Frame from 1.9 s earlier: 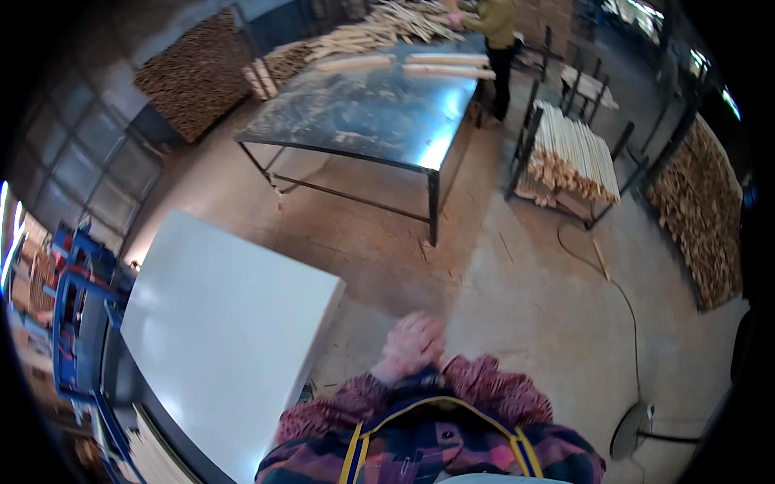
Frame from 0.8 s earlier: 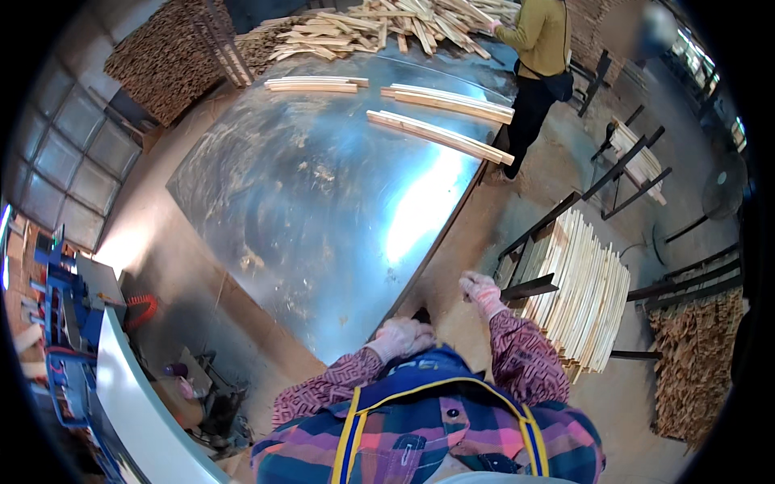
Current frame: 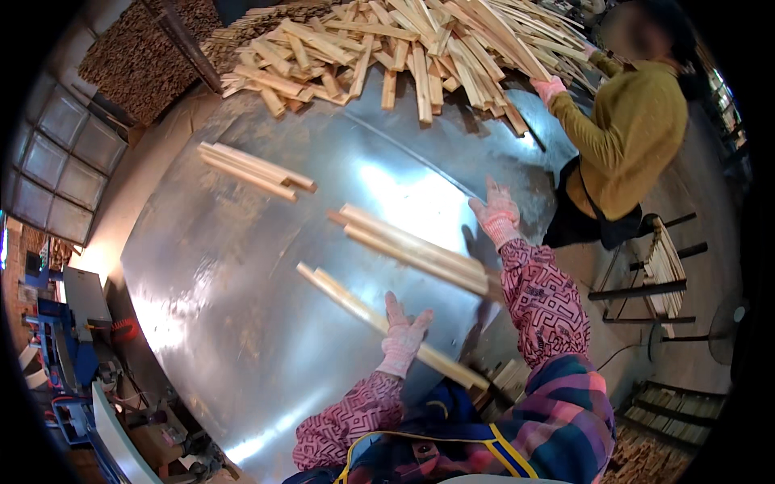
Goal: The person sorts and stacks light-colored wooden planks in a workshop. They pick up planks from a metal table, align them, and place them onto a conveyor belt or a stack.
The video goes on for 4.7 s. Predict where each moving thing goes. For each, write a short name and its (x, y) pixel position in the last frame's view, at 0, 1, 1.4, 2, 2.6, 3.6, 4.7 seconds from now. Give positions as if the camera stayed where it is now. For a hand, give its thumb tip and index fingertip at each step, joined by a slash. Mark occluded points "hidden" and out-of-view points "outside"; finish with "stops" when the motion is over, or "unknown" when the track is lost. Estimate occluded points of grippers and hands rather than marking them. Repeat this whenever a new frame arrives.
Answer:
bundle of pale wooden planks: (412, 249) (399, 249) (255, 367) (273, 416) stops
pale wooden plank: hidden hidden (266, 261) (270, 349) (216, 402) (256, 411) (266, 427)
flat wooden plank: hidden (459, 91) (301, 316) (270, 400) (270, 400) (270, 400) hidden
flat wooden plank: hidden (479, 101) (341, 283) (330, 313) (284, 344) (318, 400) (303, 387)
left hand: (425, 312)/(387, 299) (405, 248)/(361, 244) (236, 355)/(214, 329) (306, 407)/(278, 395) (270, 448)/(263, 444) (296, 456)/(283, 445) (272, 452)/(291, 445)
right hand: (471, 202)/(492, 177) (479, 151)/(484, 134) (375, 378)/(371, 355) (365, 377)/(374, 359) (322, 408)/(328, 381) (331, 433)/(335, 419) (328, 422)/(343, 407)

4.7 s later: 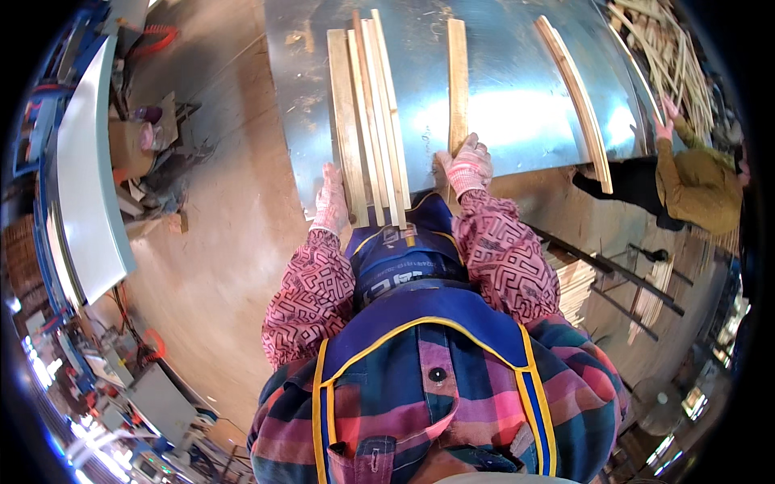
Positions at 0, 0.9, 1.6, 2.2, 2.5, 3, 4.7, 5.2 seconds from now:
flat wooden plank: hidden (404, 87) (530, 271) (545, 325) (560, 360) (606, 364) (504, 435) (632, 220)
flat wooden plank: (458, 97) (465, 112) (493, 355) (479, 471) outside outside hidden hidden
left hand: (329, 164)/(352, 169) (394, 141)/(404, 127) (488, 307)/(497, 293) (510, 340)/(524, 334) (522, 374)/(534, 370) (566, 399)/(575, 388) (489, 470)/(494, 462) (506, 368)/(515, 346)
right hand: (452, 148)/(476, 143) (460, 138)/(457, 134) (583, 263)/(583, 242) (489, 475)/(484, 463) (472, 463)/(468, 460) (588, 483)/(585, 480) (562, 395)/(568, 380) (605, 301)/(623, 286)

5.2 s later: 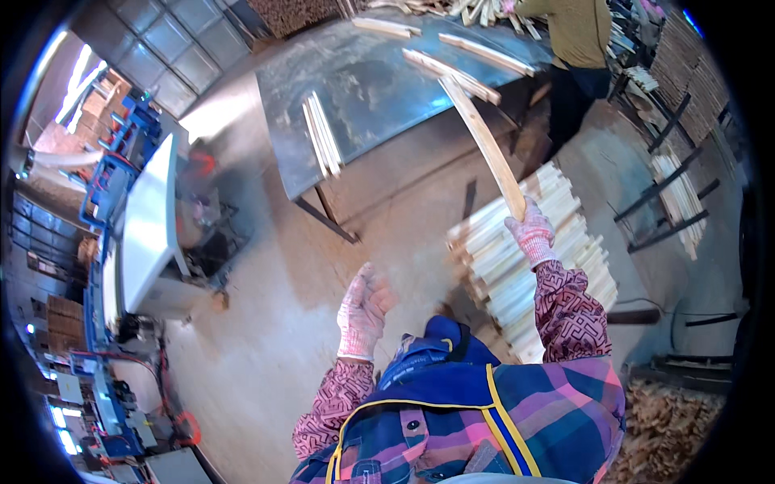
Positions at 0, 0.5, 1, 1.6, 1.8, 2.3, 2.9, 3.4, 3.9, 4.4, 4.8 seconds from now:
flat wooden plank: (487, 148) (471, 105) (473, 59) (443, 41) (440, 41) (446, 47) stops
light wooden plank: (484, 53) (484, 53) (484, 53) (484, 53) (476, 55) (467, 45) (361, 109) (344, 121) (350, 117) (349, 108) (348, 106)
tan wooden plank: hidden hidden hidden (478, 51) (479, 50) (470, 39) (368, 108) (366, 102) (413, 57) (454, 45) (431, 25)
left hand: (354, 281)/(368, 270) (340, 158)/(349, 161) (362, 116)/(367, 121) (446, 56)/(446, 60) (446, 52)/(446, 54) (456, 53)/(459, 61) (367, 118)/(361, 128) (333, 125)/(352, 128) (334, 126)/(359, 128) (344, 117)/(359, 125) (341, 114)/(355, 123)
right hand: (508, 222)/(525, 199) (471, 149)/(491, 143) (473, 84)/(488, 84) (461, 60)/(475, 59) (499, 67)/(511, 67) (480, 51)/(471, 63) (373, 134)/(383, 140) (394, 103)/(372, 125) (427, 88)/(433, 96) (469, 65)/(484, 58) (420, 65)/(411, 67)

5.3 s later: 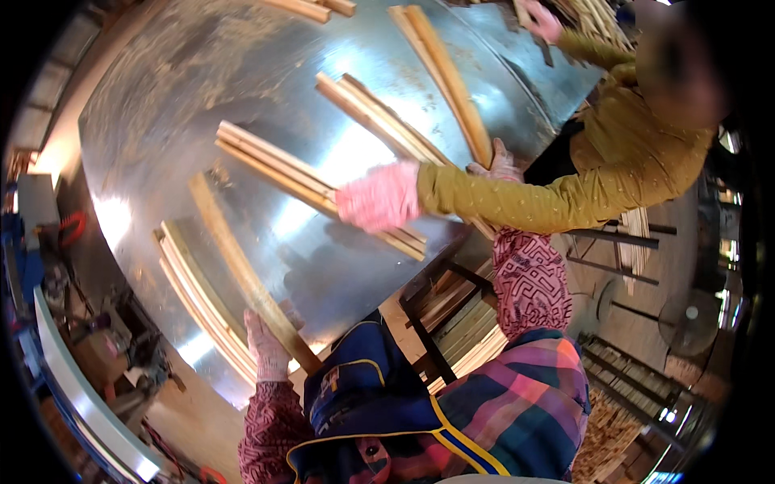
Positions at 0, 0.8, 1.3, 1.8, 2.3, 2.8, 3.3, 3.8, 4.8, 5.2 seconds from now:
bundle of pale wooden planks: (203, 302) (203, 302) (203, 302) (203, 302) (203, 302) (203, 302) (203, 302) (203, 302) (235, 312) (215, 373)
light wooden plank: (248, 276) (241, 273) (243, 267) (250, 263) (267, 256) (247, 281) (250, 277) (245, 266) hidden hidden
small bundle of wooden planks: (312, 188) (312, 188) (312, 188) (299, 201) (287, 227) (291, 232) (281, 218) (295, 212) hidden hidden
left hand: (245, 310)/(268, 299) (238, 309)/(257, 298) (237, 300)/(269, 287) (301, 295)/(287, 282) (302, 302)/(299, 285) (251, 298)/(281, 293) (293, 312)/(272, 292) (305, 320)/(277, 307) (264, 343)/(246, 342) (255, 396)/(220, 376)
right hand: (430, 179)/(428, 157) (482, 166)/(500, 153) outside (335, 266)/(357, 226) (318, 275)/(339, 233) (330, 181)/(359, 138) (302, 268)/(304, 222) (312, 257)/(335, 206) (269, 335)/(279, 302) (244, 378)/(237, 348)

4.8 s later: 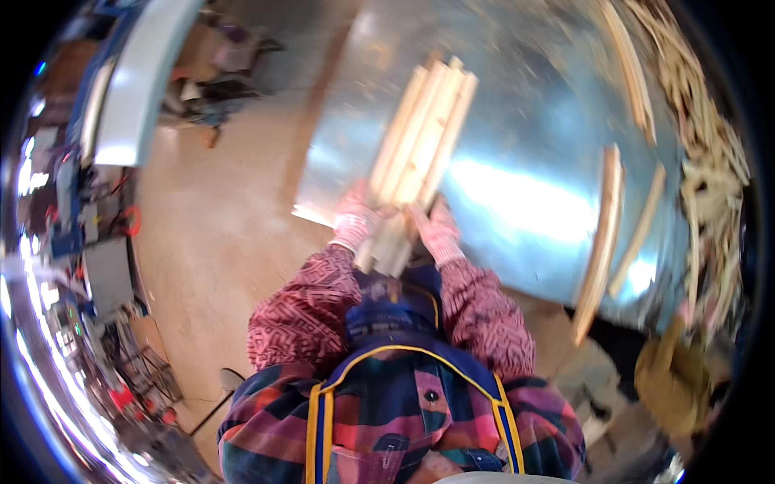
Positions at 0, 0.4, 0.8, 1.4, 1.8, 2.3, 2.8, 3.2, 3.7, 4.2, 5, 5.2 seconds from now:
bundle of pale wooden planks: (414, 163) (343, 173) (144, 165) (136, 134) (106, 144) (111, 136) (104, 126) (104, 126) hidden hidden hidden hidden
bundle of long wooden planks: (602, 240) (602, 240) (602, 240) (602, 240) (602, 240) (602, 240) (602, 240) (602, 240) (602, 240) (602, 240) (666, 295) (660, 274)
left hand: (393, 206)/(368, 187) (342, 228)/(326, 179) (152, 213)/(144, 175) (135, 175)/(135, 164) (111, 184)/(110, 171) (97, 206)/(94, 201) (90, 190)/(92, 186) (141, 161)/(137, 142) (395, 222)/(411, 188) (522, 380)/(540, 361) (631, 316)/(632, 292) (628, 298)/(624, 271)
right hand: (412, 208)/(436, 199) (361, 206)/(381, 183) (155, 189)/(166, 159) (137, 137)/(149, 132) (105, 145)/(118, 132) (108, 132)/(124, 120) (111, 183)/(116, 167) (182, 257)/(203, 238) (339, 348)/(369, 346) (460, 408)/(469, 403) (640, 338)/(656, 337) (644, 321)/(648, 320)

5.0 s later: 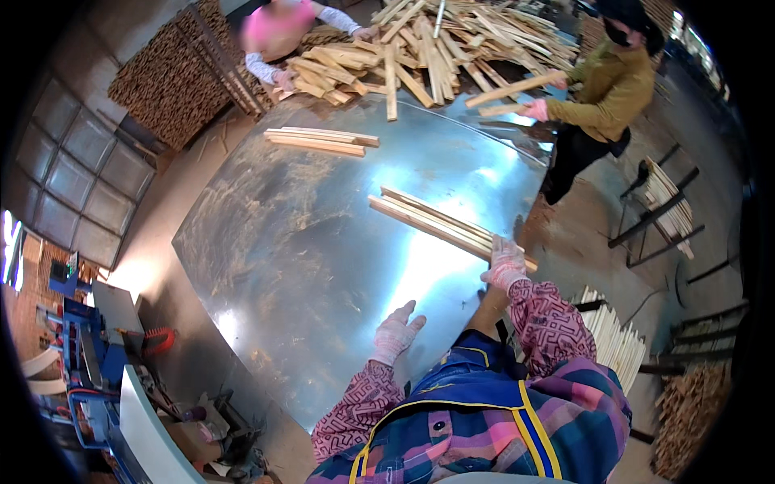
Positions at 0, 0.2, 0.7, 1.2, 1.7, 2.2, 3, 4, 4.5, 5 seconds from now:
bundle of long wooden planks: (448, 227) (437, 224) (356, 249) stops
pair of pale wooden planks: (391, 82) (391, 82) (391, 82) (390, 73) (404, 73) (418, 172) (391, 117) hidden hidden hidden
pair of tan wooden planks: hidden hidden (436, 63) (435, 67) (439, 69) (447, 159) (459, 189) (414, 156) (414, 168) (425, 147)
pair of light wooden planks: hidden hidden hidden hidden hidden hidden hidden (449, 62) (453, 49) (463, 103)
left hand: (421, 322)/(409, 307) (409, 316)/(394, 306) (386, 248)/(349, 247) (393, 117)/(376, 103) (427, 104)/(412, 105) (436, 233)/(435, 230) (421, 194)/(396, 177) (444, 222)/(416, 215) (446, 230)/(428, 228) (451, 206)/(447, 204)
right hand: (486, 273)/(498, 239) (482, 252)/(487, 238) (421, 140)/(429, 131) (441, 100)/(457, 86) (444, 107)/(455, 101) (466, 227)/(459, 223) (470, 252)/(470, 251) (458, 94)/(466, 84) (460, 84)/(466, 67) (500, 143)/(475, 151)

